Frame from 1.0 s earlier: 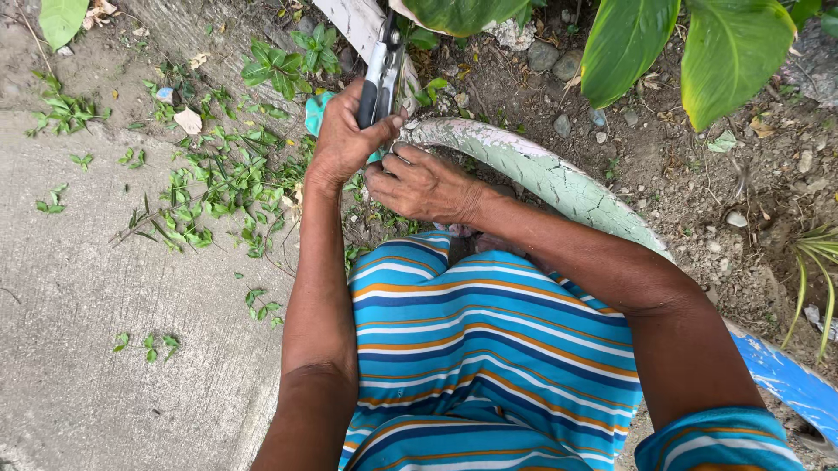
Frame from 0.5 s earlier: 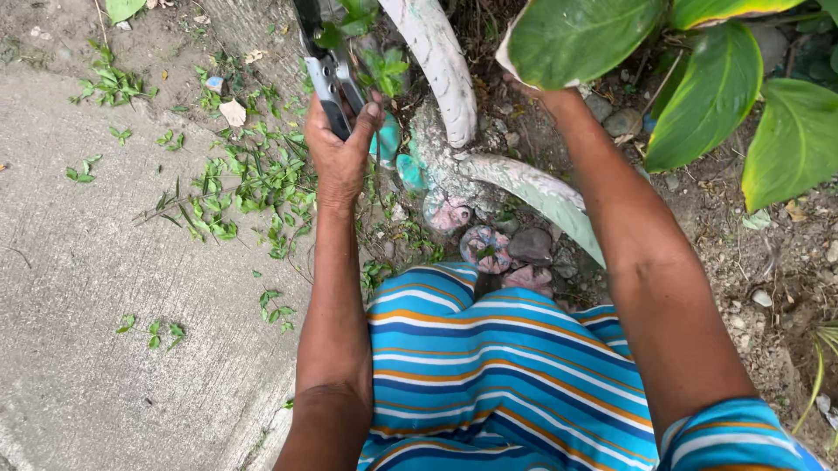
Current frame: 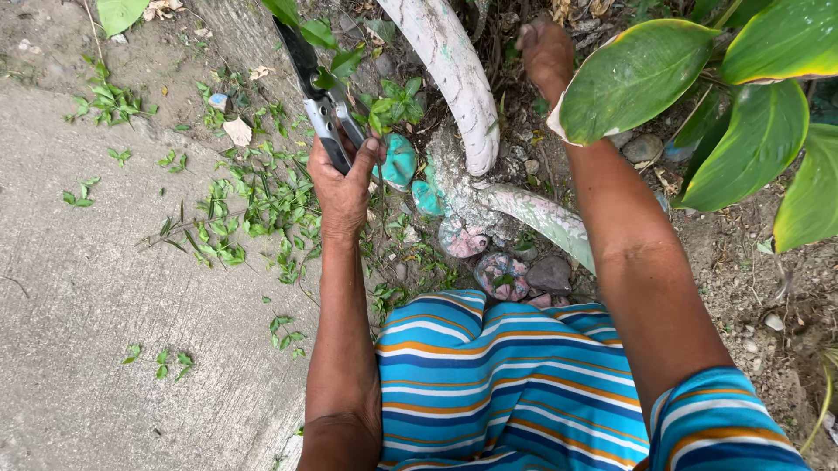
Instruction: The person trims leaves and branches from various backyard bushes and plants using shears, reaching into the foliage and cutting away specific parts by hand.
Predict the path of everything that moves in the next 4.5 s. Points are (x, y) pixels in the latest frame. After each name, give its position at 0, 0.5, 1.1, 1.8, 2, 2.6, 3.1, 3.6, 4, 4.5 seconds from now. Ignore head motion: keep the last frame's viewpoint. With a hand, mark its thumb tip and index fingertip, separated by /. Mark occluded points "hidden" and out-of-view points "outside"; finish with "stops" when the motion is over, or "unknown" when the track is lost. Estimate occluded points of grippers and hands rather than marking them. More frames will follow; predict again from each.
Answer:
black and silver pruning shears: (322, 105) (355, 106) (327, 117) (361, 87) (374, 76) (407, 110) (382, 118) (399, 106) (436, 91) (453, 101)
thin twig with small green leaves: (343, 79) (387, 97) (362, 114) (387, 69) (402, 48) (435, 100) (409, 108) (424, 58) (473, 30) (494, 43)
left hand: (374, 139)/(358, 128) (401, 138)/(389, 122) (379, 143)/(365, 134) (403, 123)/(381, 102) (378, 127)/(380, 97) (404, 150)/(403, 125) (392, 151)/(385, 120) (414, 153)/(408, 134) (444, 145)/(437, 134) (461, 159)/(458, 135)
right hand: (526, 29)/(520, 49) (514, 80)/(503, 72) (495, 116)/(485, 75) (478, 139)/(469, 141) (393, 250)/(382, 206) unknown

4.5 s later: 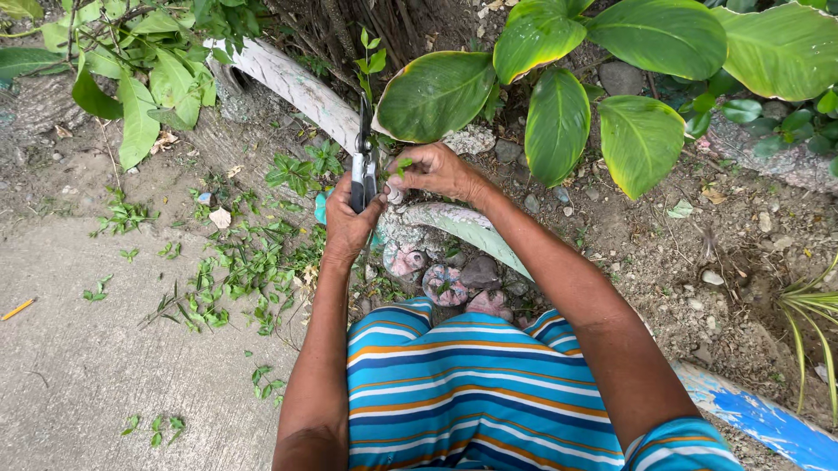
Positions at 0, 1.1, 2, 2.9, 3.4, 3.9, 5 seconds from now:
black and silver pruning shears: (364, 157) (588, 170) (648, 203) (585, 137) (746, 120) (825, 164) outside
thin twig with small green leaves: (375, 111) (646, 168) outside outside outside outside outside
left hand: (385, 196)/(377, 180) (560, 219)/(564, 169) (613, 233)/(618, 188) (564, 177)/(566, 133) (746, 149)/(736, 129) (779, 188)/(792, 157) (792, 234)/(787, 225)
right hand: (396, 184)/(391, 177) (633, 179)/(628, 176) outside outside outside outside outside

